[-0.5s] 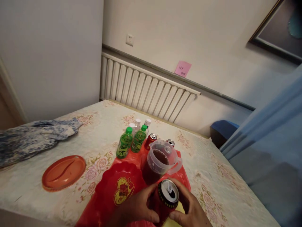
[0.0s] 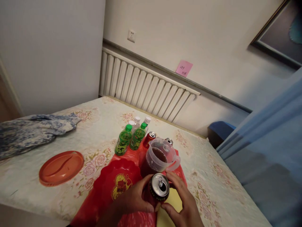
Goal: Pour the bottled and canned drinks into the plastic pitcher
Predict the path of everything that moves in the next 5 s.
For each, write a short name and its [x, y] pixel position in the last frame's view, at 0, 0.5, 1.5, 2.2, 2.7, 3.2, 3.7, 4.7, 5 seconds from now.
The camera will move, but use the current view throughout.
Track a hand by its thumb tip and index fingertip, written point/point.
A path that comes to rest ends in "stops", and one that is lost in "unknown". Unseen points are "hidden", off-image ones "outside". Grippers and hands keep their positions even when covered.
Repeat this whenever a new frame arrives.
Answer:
red can with black top band: [156, 190] [154, 188] [153, 186] [152, 187] [143, 175] [137, 167] [135, 164] [136, 162] [137, 163]
clear plastic pitcher: [157, 160] [157, 160] [157, 160] [157, 160] [157, 160] [158, 159] [156, 160] [168, 169] [169, 170]
left hand: [156, 212]/[162, 176] [151, 208]/[158, 175] [148, 206]/[157, 174] [147, 208]/[155, 173] [138, 191]/[146, 164] [133, 181]/[138, 156] [133, 177]/[135, 154] stops
right hand: [162, 202]/[166, 176] [158, 201]/[159, 188] [162, 197]/[159, 186] [162, 196]/[157, 185] [188, 166]/[188, 162] [180, 158]/[173, 167] [177, 156]/[177, 166] [190, 153]/[191, 164] [189, 152]/[193, 165]

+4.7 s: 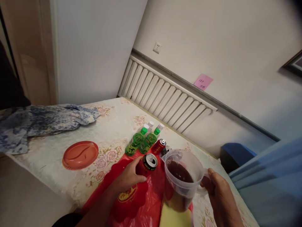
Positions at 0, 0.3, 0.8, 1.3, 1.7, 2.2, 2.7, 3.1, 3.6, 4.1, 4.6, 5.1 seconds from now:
right hand: [207, 169]/[206, 182] [206, 168]/[208, 183] [203, 167]/[207, 183] [200, 166]/[204, 182] [199, 164]/[204, 182] [198, 164]/[205, 182] [198, 164]/[204, 182] stops

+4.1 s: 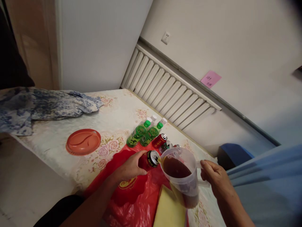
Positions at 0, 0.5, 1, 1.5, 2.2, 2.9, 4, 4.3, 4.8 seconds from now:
red can with black top band: [149, 160] [149, 161] [149, 161] [149, 161] [148, 159] [146, 158] [158, 196] [182, 218] outside
clear plastic pitcher: [181, 177] [180, 176] [180, 177] [180, 176] [173, 169] [169, 166] stops
left hand: [144, 172]/[150, 152] [144, 173]/[150, 152] [144, 173]/[150, 153] [144, 173]/[150, 153] [143, 170]/[149, 149] [143, 169]/[149, 149] [158, 220]/[159, 181] outside/[183, 203] outside/[191, 210]
right hand: [200, 160]/[205, 177] [199, 160]/[204, 177] [198, 160]/[203, 176] [198, 160]/[203, 177] [198, 161]/[200, 175] [192, 169]/[192, 178] [198, 186]/[195, 178] outside/[187, 201] outside/[202, 213]

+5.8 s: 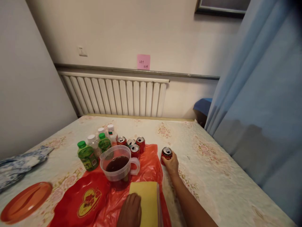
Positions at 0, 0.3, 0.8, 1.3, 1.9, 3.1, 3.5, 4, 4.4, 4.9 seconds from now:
red can with yellow lettering: [135, 152] [135, 152] [135, 152] [135, 152] [135, 152] [135, 152] [135, 152] [141, 157] [149, 162] [156, 167]
right hand: [163, 156]/[170, 150] [163, 159]/[169, 152] [164, 163]/[167, 156] [163, 161]/[169, 155] [163, 161]/[169, 155] [168, 164]/[172, 161] [145, 161]/[147, 153] unknown

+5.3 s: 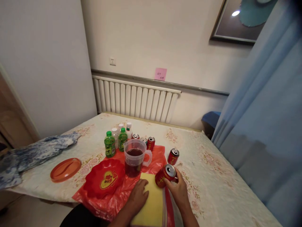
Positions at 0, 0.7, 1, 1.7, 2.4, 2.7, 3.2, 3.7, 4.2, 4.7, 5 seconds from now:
red can with yellow lettering: [165, 176] [146, 195] [145, 195] [147, 195] [145, 193] [144, 194] stops
left hand: [145, 193]/[149, 185] [142, 210]/[150, 183] [144, 211]/[147, 182] [144, 212]/[146, 183] [143, 204]/[140, 182] [145, 204]/[139, 183] [145, 204]/[140, 184] [147, 206]/[142, 184] [149, 207]/[143, 186] [148, 207]/[144, 186] [146, 208]/[141, 185]
right hand: [166, 178]/[171, 167] [150, 198]/[150, 176] [149, 200]/[151, 176] [148, 207]/[150, 180] [145, 207]/[152, 181] [143, 208]/[150, 182] [146, 205]/[152, 182] [146, 205]/[151, 182] [146, 207]/[151, 184] stops

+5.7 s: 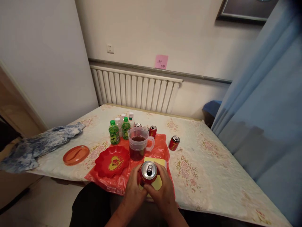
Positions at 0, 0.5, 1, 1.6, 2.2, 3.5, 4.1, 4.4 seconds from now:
red can with yellow lettering: [148, 173] [148, 173] [148, 173] [148, 174] [148, 175] [148, 177] [147, 178] [141, 174]
left hand: [147, 182]/[143, 165] [149, 182]/[144, 164] [149, 182]/[145, 165] [151, 185]/[145, 165] [152, 186]/[146, 165] [149, 188]/[146, 166] [149, 188]/[145, 167] [146, 184]/[140, 163]

